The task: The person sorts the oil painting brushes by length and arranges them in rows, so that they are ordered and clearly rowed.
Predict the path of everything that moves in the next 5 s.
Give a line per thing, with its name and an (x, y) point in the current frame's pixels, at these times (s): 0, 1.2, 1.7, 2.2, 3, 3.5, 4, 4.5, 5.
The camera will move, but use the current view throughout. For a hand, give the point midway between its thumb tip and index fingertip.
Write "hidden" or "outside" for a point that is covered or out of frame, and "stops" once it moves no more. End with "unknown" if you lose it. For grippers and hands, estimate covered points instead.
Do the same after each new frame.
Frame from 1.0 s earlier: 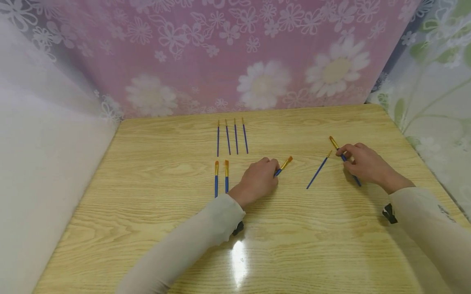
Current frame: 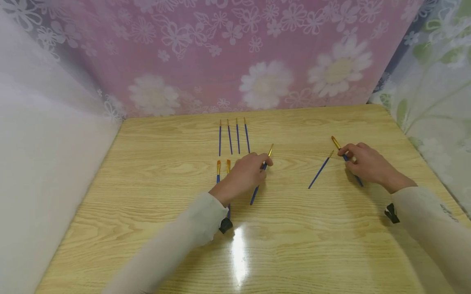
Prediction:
long blue flat paintbrush: (262, 174) (240, 187) stops
short thin blue paintbrush: (321, 170) (321, 170) (321, 170) (321, 170) (321, 170) (321, 170) (321, 167) (314, 162) (313, 162)
left hand: (274, 168) (246, 181) (247, 181) (266, 173) (303, 167) (320, 165) (324, 165) (314, 163) (314, 162)

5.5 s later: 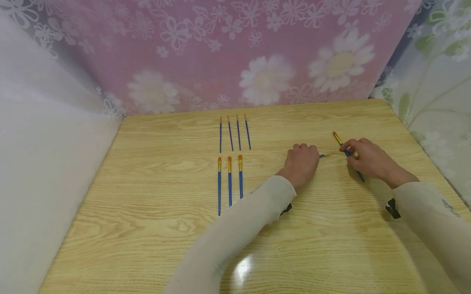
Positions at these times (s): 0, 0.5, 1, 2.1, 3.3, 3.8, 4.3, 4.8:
short thin blue paintbrush: (314, 158) (280, 142) (228, 136) (214, 134) stops
long blue flat paintbrush: (348, 156) (348, 156) (348, 156) (348, 156) (341, 152) (315, 157) (292, 171) (268, 178)
left hand: (313, 158) (286, 142) (240, 127) (221, 131) stops
right hand: (349, 153) (348, 153) (348, 153) (347, 153) (345, 154) (319, 159) (291, 167) (266, 173)

